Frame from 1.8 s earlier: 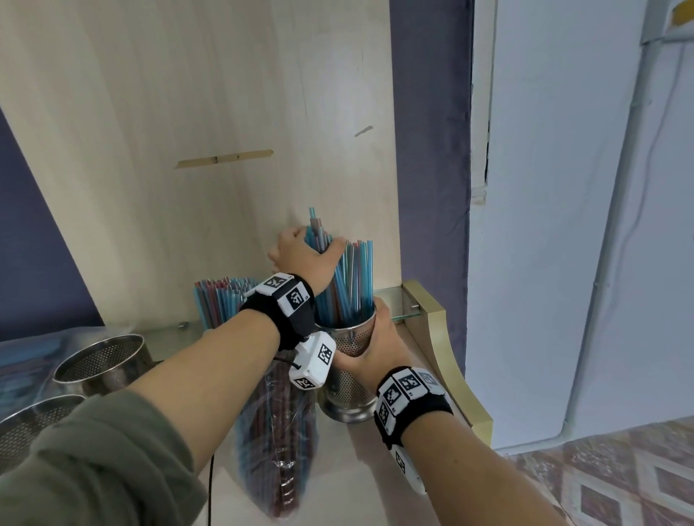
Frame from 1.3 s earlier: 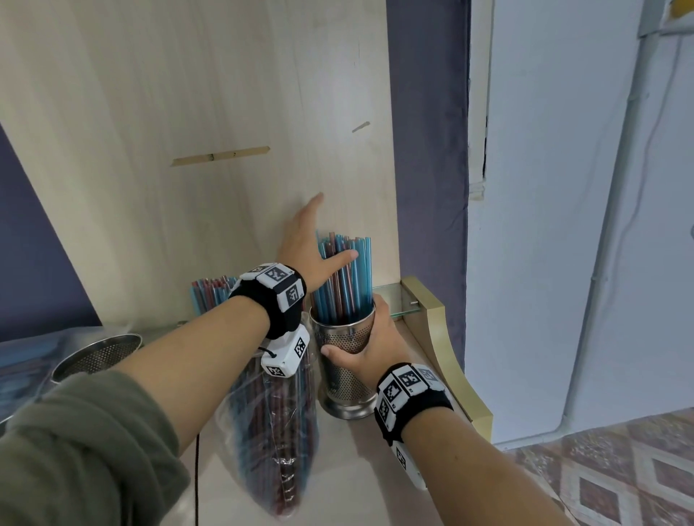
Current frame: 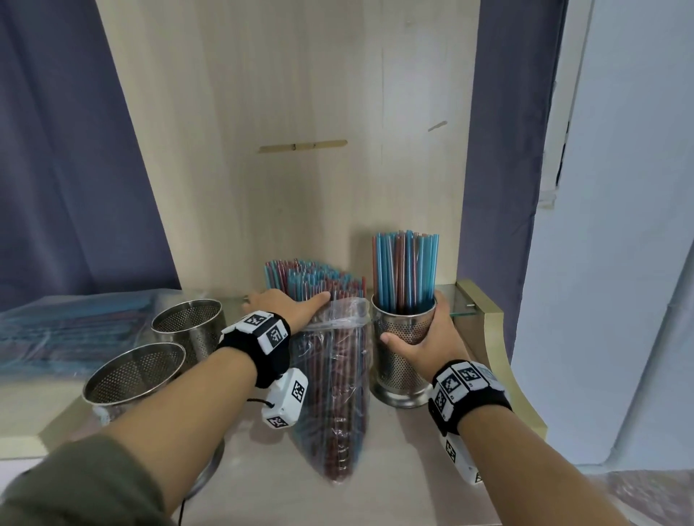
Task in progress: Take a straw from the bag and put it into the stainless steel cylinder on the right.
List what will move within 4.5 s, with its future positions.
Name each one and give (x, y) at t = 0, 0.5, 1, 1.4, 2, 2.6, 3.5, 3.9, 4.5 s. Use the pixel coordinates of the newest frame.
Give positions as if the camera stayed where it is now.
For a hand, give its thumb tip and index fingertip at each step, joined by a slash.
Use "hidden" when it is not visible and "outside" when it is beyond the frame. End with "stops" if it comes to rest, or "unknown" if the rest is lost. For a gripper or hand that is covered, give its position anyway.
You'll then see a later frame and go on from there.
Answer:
bunch of red and blue straws: hidden hidden (290, 289) (285, 280) (259, 214) (220, 128) (385, 240) (390, 267) hidden
left hand: (331, 292)/(279, 313) (311, 284)/(288, 301) (303, 246)/(290, 268) (289, 220)/(295, 242) (260, 133)/(252, 152) (172, 32)/(174, 55) (396, 167)/(382, 181) (407, 210)/(389, 218) (408, 225)/(393, 202)

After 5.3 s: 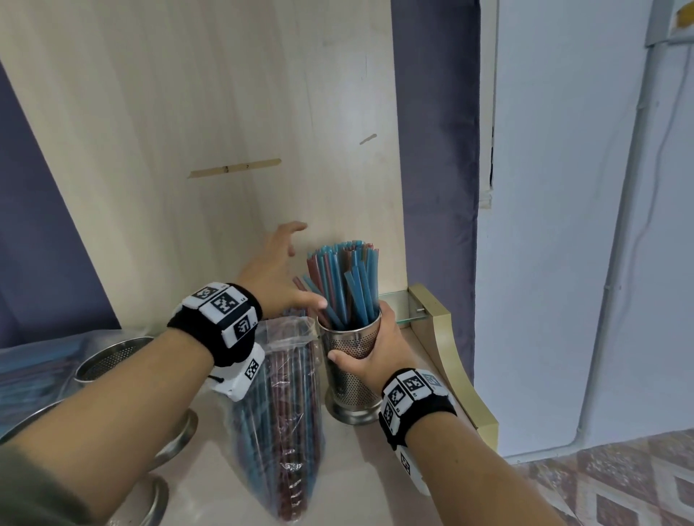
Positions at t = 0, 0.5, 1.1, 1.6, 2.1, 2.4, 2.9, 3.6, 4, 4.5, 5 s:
bunch of red and blue straws: hidden hidden hidden hidden hidden hidden hidden (220, 300) (203, 275) (186, 214) (266, 191)
left hand: (329, 301)/(305, 226) (375, 284)/(354, 270) (373, 269)/(326, 217) (354, 259)/(337, 235) (244, 274)/(208, 272) (248, 308)/(208, 315) (247, 314)/(230, 337) (214, 241)/(223, 257) (192, 220)/(194, 233) (164, 137)/(155, 147) (241, 105)/(237, 124)

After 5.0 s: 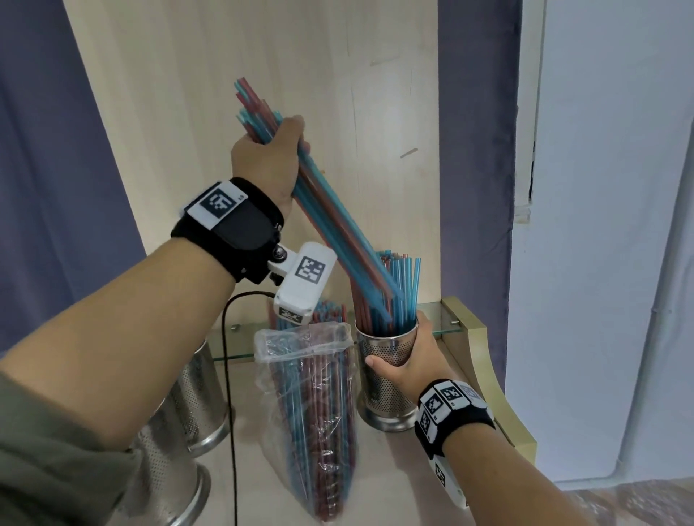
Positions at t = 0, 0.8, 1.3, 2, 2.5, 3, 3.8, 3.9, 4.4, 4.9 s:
bunch of red and blue straws: (319, 202) (367, 272) (377, 302) hidden hidden hidden hidden hidden hidden hidden
left hand: (302, 123)/(298, 141) (383, 233)/(367, 234) (395, 280)/(362, 256) (372, 251)/(348, 238) (422, 288)/(356, 242) (402, 293)/(352, 242) (297, 321)/(263, 321) (302, 327)/(270, 332) (319, 318)/(248, 319) (320, 350)/(275, 342)

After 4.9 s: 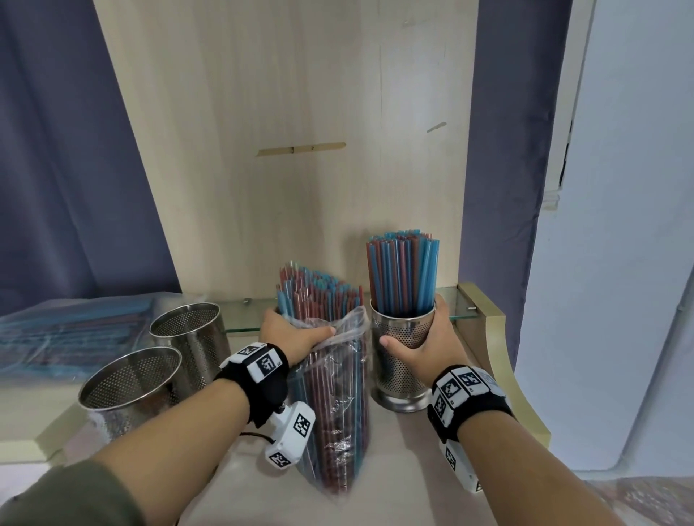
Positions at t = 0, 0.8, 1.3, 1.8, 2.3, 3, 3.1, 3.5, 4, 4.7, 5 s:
clear plastic bag of red and blue straws: (329, 380) (316, 331) (333, 341) stops
bunch of red and blue straws: hidden hidden hidden (276, 273) (273, 266) (277, 121) (304, 138) (363, 208) (378, 242) (379, 264) (386, 278)
left hand: (333, 328)/(287, 317) (327, 301)/(275, 279) (318, 276)/(273, 293) (282, 234)/(269, 251) (267, 205)/(267, 208) (250, 22)/(246, 42) (275, 33)/(273, 55) (355, 120)/(345, 131) (389, 183)/(375, 188) (390, 219)/(380, 234) (415, 244)/(376, 247)
right hand: (379, 339)/(418, 293) (380, 341)/(416, 294) (379, 341)/(416, 294) (379, 342)/(416, 293) (379, 341)/(416, 294) (379, 340)/(415, 295) (378, 341)/(415, 295) (381, 342)/(417, 294) (381, 342)/(420, 294) (376, 313)/(447, 256) (374, 314)/(430, 260)

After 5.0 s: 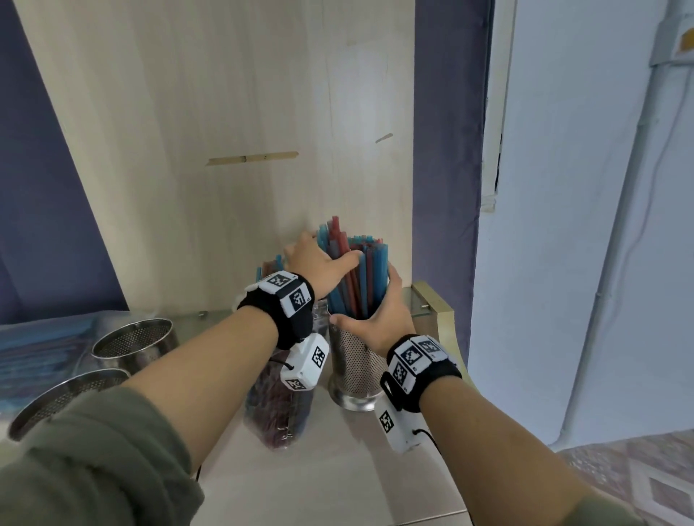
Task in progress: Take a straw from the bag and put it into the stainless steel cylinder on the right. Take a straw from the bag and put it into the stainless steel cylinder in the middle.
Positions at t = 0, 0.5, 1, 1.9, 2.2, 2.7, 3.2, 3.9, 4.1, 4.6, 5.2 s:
clear plastic bag of red and blue straws: (278, 390) (278, 390) (278, 390) (288, 351) (304, 346) (353, 343) (343, 349) (325, 350) (331, 349) (328, 349) (331, 338)
perforated stainless steel cylinder: (357, 359) (357, 359) (360, 360) (411, 353) (410, 352) (405, 346) stops
perforated stainless steel cylinder: (67, 401) (67, 401) (67, 401) (67, 401) (67, 401) (67, 401) (67, 401) (162, 433) (206, 396) (230, 376) (247, 373)
left hand: (367, 248)/(331, 253) (354, 247)/(345, 210) (325, 259)/(303, 221) (319, 352)/(251, 296) (313, 337)/(265, 305) (374, 328)/(314, 319) (198, 354)/(143, 322) (242, 409)/(186, 337) (262, 382)/(213, 323) (266, 373)/(219, 324) (270, 372)/(219, 324)
right hand: (332, 318)/(383, 263) (332, 321)/(375, 282) (338, 324)/(370, 296) (391, 320)/(435, 291) (392, 320)/(434, 292) (393, 321)/(430, 294) (373, 331)/(422, 295) (310, 351)/(319, 288) (309, 340)/(333, 299) (295, 295)/(339, 287) (338, 269)/(349, 268)

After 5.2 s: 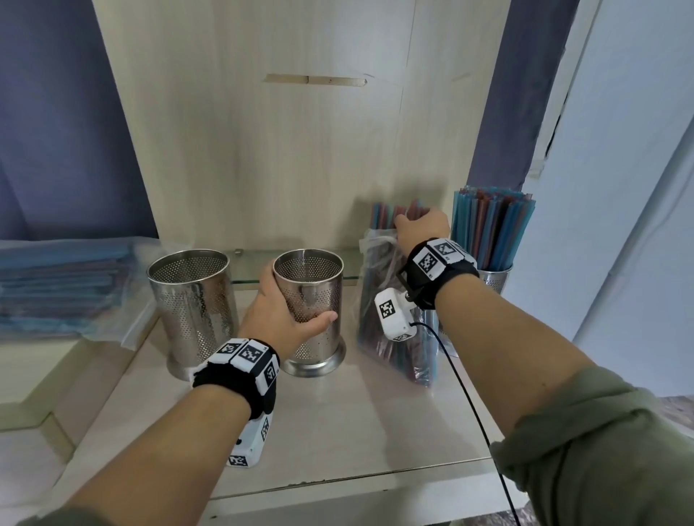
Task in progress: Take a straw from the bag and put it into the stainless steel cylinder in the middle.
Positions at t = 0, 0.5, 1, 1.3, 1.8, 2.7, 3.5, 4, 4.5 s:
clear plastic bag of red and blue straws: (390, 287) (386, 290) (376, 288) (376, 294) (370, 261) (366, 278) stops
bunch of red and blue straws: hidden hidden hidden hidden hidden hidden (403, 227) (414, 204) (399, 80)
right hand: (400, 217)/(409, 218) (378, 249)/(443, 225) (353, 256)/(420, 254) (354, 275)/(407, 261) (365, 259)/(402, 228) (368, 227)/(425, 186) (392, 202)/(406, 218) (413, 149)/(409, 157) outside

